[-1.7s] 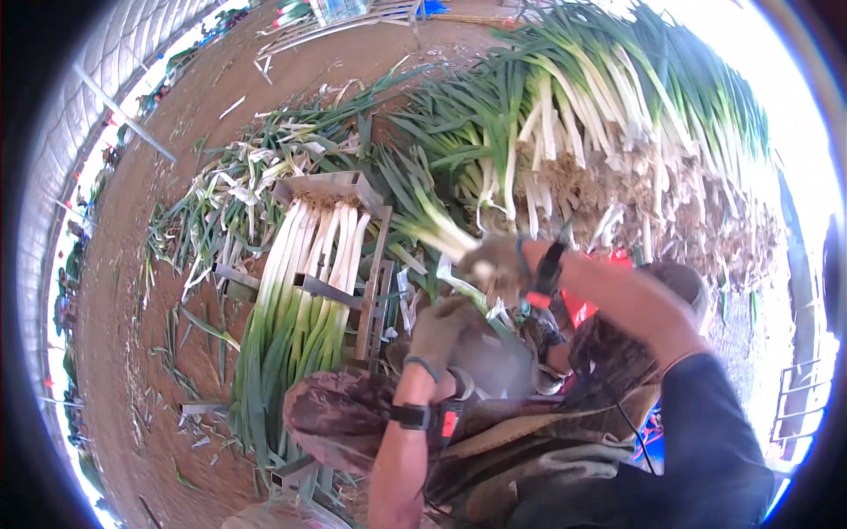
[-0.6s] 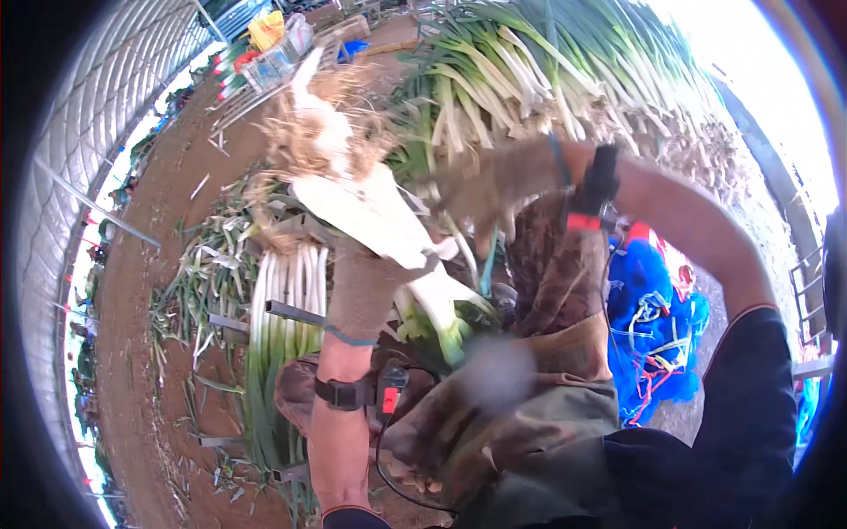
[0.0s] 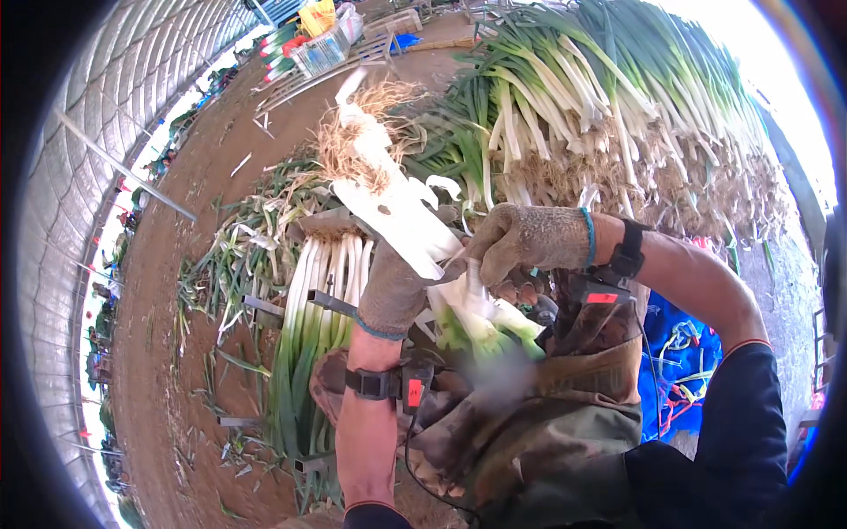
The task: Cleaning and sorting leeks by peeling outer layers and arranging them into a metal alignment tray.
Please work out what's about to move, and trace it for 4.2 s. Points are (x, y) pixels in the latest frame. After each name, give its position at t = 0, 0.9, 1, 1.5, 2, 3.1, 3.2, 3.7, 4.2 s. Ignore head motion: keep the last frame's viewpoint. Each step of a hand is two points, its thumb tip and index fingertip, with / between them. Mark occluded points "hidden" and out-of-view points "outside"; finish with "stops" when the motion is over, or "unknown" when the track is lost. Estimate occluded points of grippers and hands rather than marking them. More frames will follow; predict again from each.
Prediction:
bunch of leeks: (426, 254) (434, 271) (431, 271) (450, 257) (470, 248) (463, 232) (463, 216) (462, 194) (137, 323)
peeled outer leek leaf: (476, 294) (498, 162) (487, 221) hidden hidden hidden hidden hidden hidden
left hand: (464, 261)/(444, 217) (457, 278)/(451, 254) (458, 280)/(447, 257) (472, 266)/(456, 248) (498, 273)/(490, 256) (513, 243)/(496, 216) (508, 260)/(483, 229) (545, 253)/(520, 232) (106, 249)/(90, 239)
right hand: (482, 278)/(485, 291) (511, 103)/(466, 81) (508, 174)/(513, 158) (451, 255)/(425, 228) (490, 29)/outside (424, 243)/(422, 186) (416, 232)/(394, 163) (463, 136)/(426, 87) (470, 165)/(442, 127)

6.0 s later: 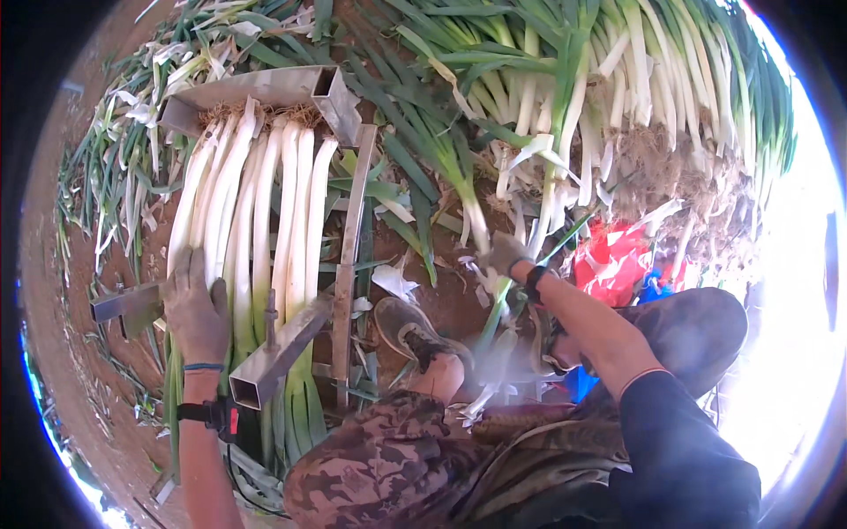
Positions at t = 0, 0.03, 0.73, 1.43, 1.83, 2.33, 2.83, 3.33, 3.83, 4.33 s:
bunch of leeks: (212, 238) (212, 232) (194, 246) (194, 246) (194, 246) (194, 246) (194, 246) hidden hidden hidden
bunch of leeks: (466, 198) (467, 204) (496, 240) (507, 56) (469, 212) (449, 219) (442, 233) (439, 198) (469, 211) (468, 205)
left hand: (213, 281)/(197, 244) (214, 279)/(198, 242) (430, 222)/(418, 252) (589, 32)/(540, 22) (504, 288)/(499, 279) (485, 274)/(475, 262) (486, 284)/(476, 275) (473, 261)/(478, 248) (508, 273)/(503, 263) (511, 280)/(503, 260)
right hand: (484, 255)/(494, 247) (480, 263)/(489, 256) (509, 306)/(505, 301) (527, 291)/(532, 280) (538, 146)/(545, 148) (502, 340)/(503, 323) (516, 243)/(528, 229) (486, 223)/(489, 209) (541, 216)/(541, 217) (708, 111)/(702, 110)

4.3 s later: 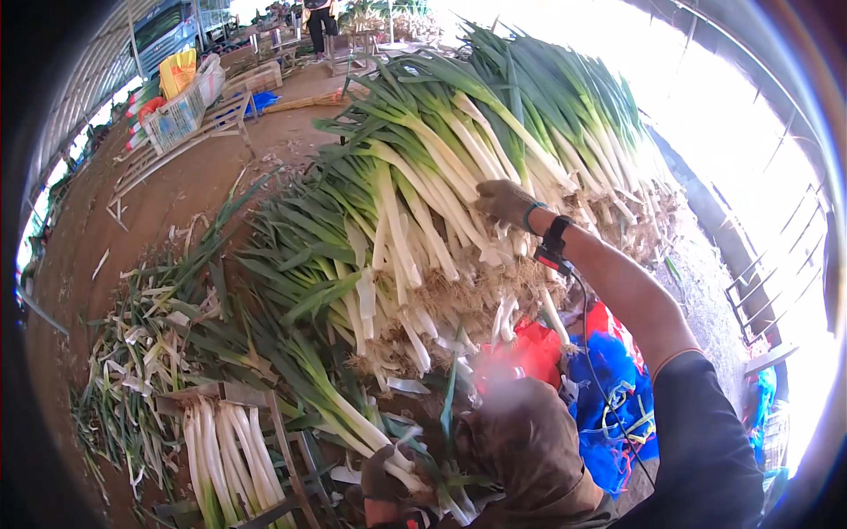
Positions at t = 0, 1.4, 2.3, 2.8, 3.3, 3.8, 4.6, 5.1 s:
bunch of leeks: (341, 417) (375, 484) outside (380, 448) (435, 449) (467, 496) hidden (169, 522)
left hand: (393, 450)/(391, 437) (411, 505)/(415, 494) outside/(446, 518) (444, 495)/(425, 474) (467, 476)/(437, 464) outside/(497, 492) unknown
right hand: (478, 204)/(480, 203) (493, 506)/(463, 496) outside (447, 424)/(401, 323) (437, 500)/(385, 430) (467, 520)/(410, 481) (531, 384)/(499, 349) (532, 324)/(498, 307)

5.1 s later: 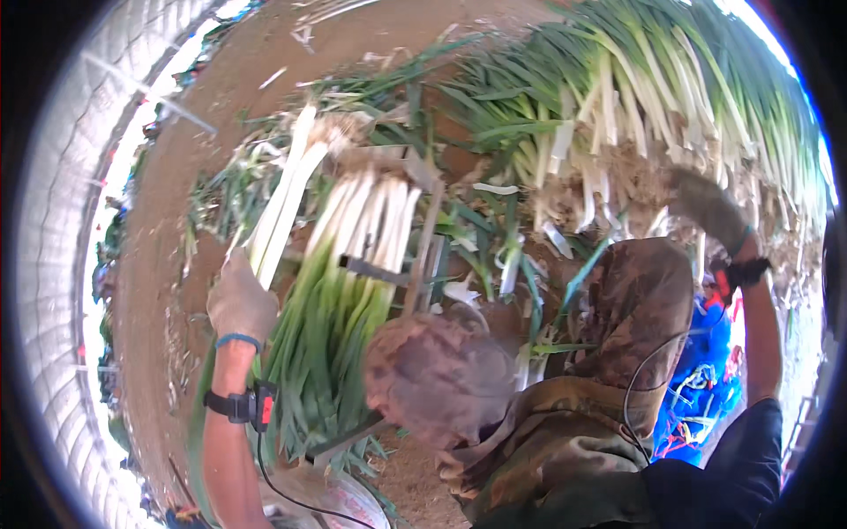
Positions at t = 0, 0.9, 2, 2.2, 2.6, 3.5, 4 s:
bunch of leeks: hidden hidden hidden hidden hidden (544, 132) (532, 159)
left hand: (254, 300)/(230, 264) (300, 289)/(292, 276) (687, 198)/(677, 183) (686, 189)/(677, 178) (684, 171)/(674, 159) (609, 140)/(594, 144) (565, 167)/(560, 166)
right hand: (685, 193)/(662, 174) (688, 248)/(694, 249) (699, 115)/(701, 116) (698, 114)/(702, 112) (696, 96)/(698, 100) (594, 122)/(607, 111) (619, 125)/(613, 111)

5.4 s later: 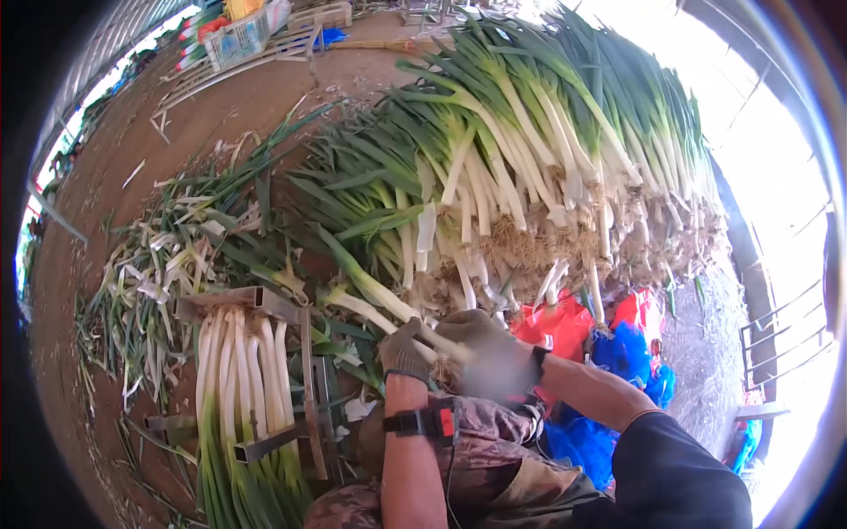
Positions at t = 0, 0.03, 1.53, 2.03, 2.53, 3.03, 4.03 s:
bunch of leeks: (386, 311) (383, 311) (389, 293) (391, 298) (383, 302) (388, 300) (408, 295)
single leek: hidden hidden (453, 262) (457, 287) (450, 286) stops
left hand: (410, 315)/(414, 319) (409, 316)/(413, 320) (425, 315)/(416, 311) (429, 330)/(422, 324) (425, 334)/(415, 322) (427, 329)/(416, 319) (448, 327)/(439, 316)
right hand: (436, 330)/(434, 333) (432, 332)/(433, 334) (448, 369)/(459, 362) (463, 406)/(472, 401) (519, 240)/(522, 224) (520, 201)/(539, 178) (498, 277)/(512, 268)

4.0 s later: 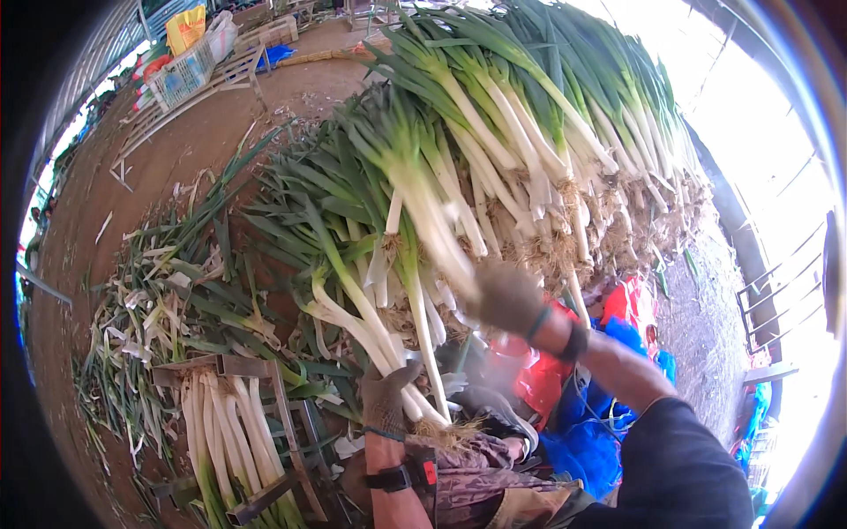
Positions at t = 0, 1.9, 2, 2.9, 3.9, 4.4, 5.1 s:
bunch of leeks: (371, 337) (373, 322) (369, 335) (371, 495) outside outside outside
left hand: (417, 367)/(407, 354) (410, 371)/(418, 361) (414, 377)/(423, 364) outside/(397, 510) outside outside/(425, 521) outside
right hand: (467, 305)/(482, 292) (514, 219)/(502, 209) (492, 307)/(492, 285) (471, 404)/(476, 360) outside outside/(394, 509) outside

